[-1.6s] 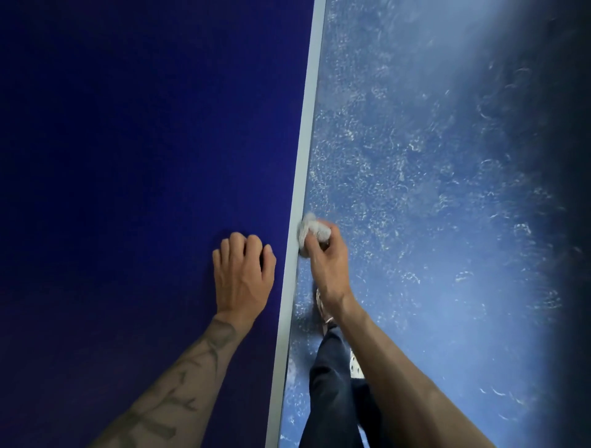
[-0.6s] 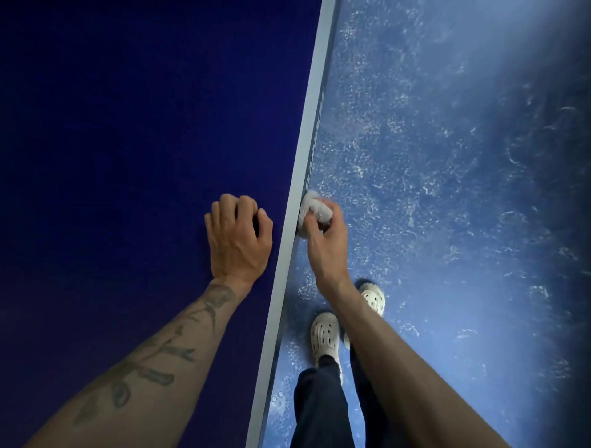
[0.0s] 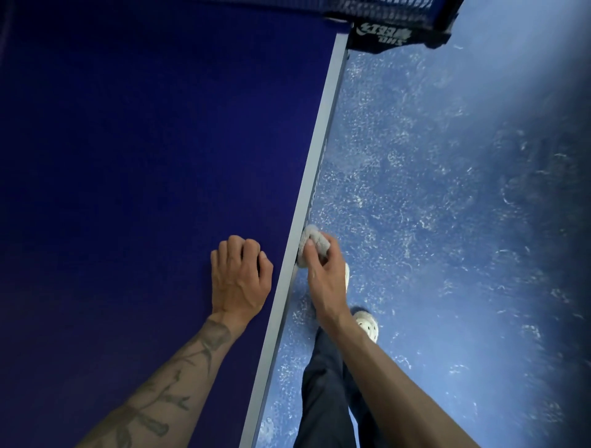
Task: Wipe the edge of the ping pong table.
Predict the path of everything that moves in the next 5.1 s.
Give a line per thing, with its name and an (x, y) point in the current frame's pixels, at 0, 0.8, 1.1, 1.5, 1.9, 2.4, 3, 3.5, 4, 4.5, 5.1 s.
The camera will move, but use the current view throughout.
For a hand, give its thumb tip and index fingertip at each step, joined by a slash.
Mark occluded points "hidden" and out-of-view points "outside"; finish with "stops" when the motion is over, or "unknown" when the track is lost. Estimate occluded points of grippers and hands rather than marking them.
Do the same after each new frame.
small light gray rag: (311, 245) (343, 115) (342, 115) (348, 90) (369, 85) outside outside outside outside outside outside
left hand: (256, 251)/(252, 258) (318, 75)/(307, 85) (319, 76)/(309, 82) (318, 79)/(307, 83) (319, 69)/(309, 76) outside outside outside outside outside outside
right hand: (309, 243)/(309, 234) (341, 105)/(339, 108) (339, 106)/(339, 103) (344, 84)/(345, 87) (371, 76)/(368, 89) outside outside outside outside outside outside

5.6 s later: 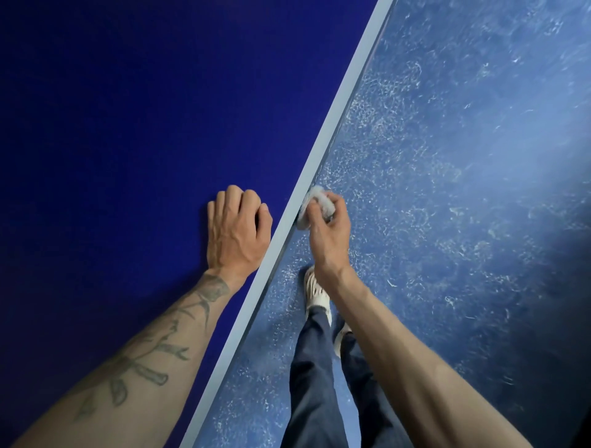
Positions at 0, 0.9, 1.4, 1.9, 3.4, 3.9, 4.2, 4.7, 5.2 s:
small light gray rag: (315, 206) (342, 145) (374, 76) (407, 4) outside outside outside outside outside
left hand: (255, 204)/(249, 216) (312, 102)/(299, 112) outside outside outside outside outside outside outside
right hand: (312, 204)/(315, 198) (339, 142)/(341, 135) (372, 72)/(373, 69) outside outside outside outside outside outside

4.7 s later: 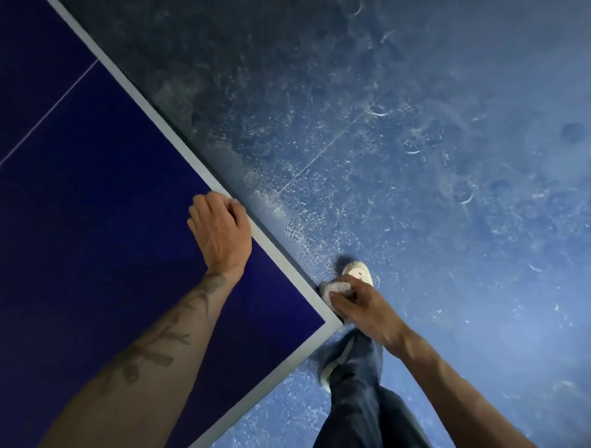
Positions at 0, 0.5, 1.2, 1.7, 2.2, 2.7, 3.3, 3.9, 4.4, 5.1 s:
small light gray rag: (335, 294) (292, 245) (217, 162) (181, 123) (156, 95) (139, 77) (89, 22) outside outside outside
left hand: (231, 204)/(230, 211) (216, 206)/(216, 211) (170, 161)/(172, 174) (138, 125)/(141, 138) (140, 128)/(142, 137) (100, 90)/(99, 97) (51, 21)/(52, 30) (56, 27)/(55, 31) (34, 3)/(39, 11) outside
right hand: (331, 295)/(328, 291) (289, 248)/(283, 245) (216, 168)/(207, 162) (181, 129)/(174, 125) (157, 103)/(144, 92) (137, 81)/(131, 78) (90, 28)/(78, 17) outside outside outside

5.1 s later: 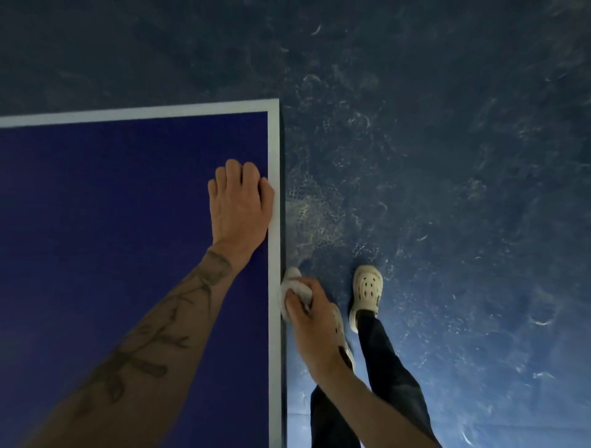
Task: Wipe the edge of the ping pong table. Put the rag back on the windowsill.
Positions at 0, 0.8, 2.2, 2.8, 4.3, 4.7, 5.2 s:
small light gray rag: (295, 291) (294, 133) (244, 178) outside hidden hidden hidden
left hand: (256, 181)/(250, 189) (252, 162)/(249, 171) (269, 202)/(259, 211) outside unknown
right hand: (291, 295)/(284, 290) (290, 135)/(289, 124) (233, 171)/(233, 166) outside unknown

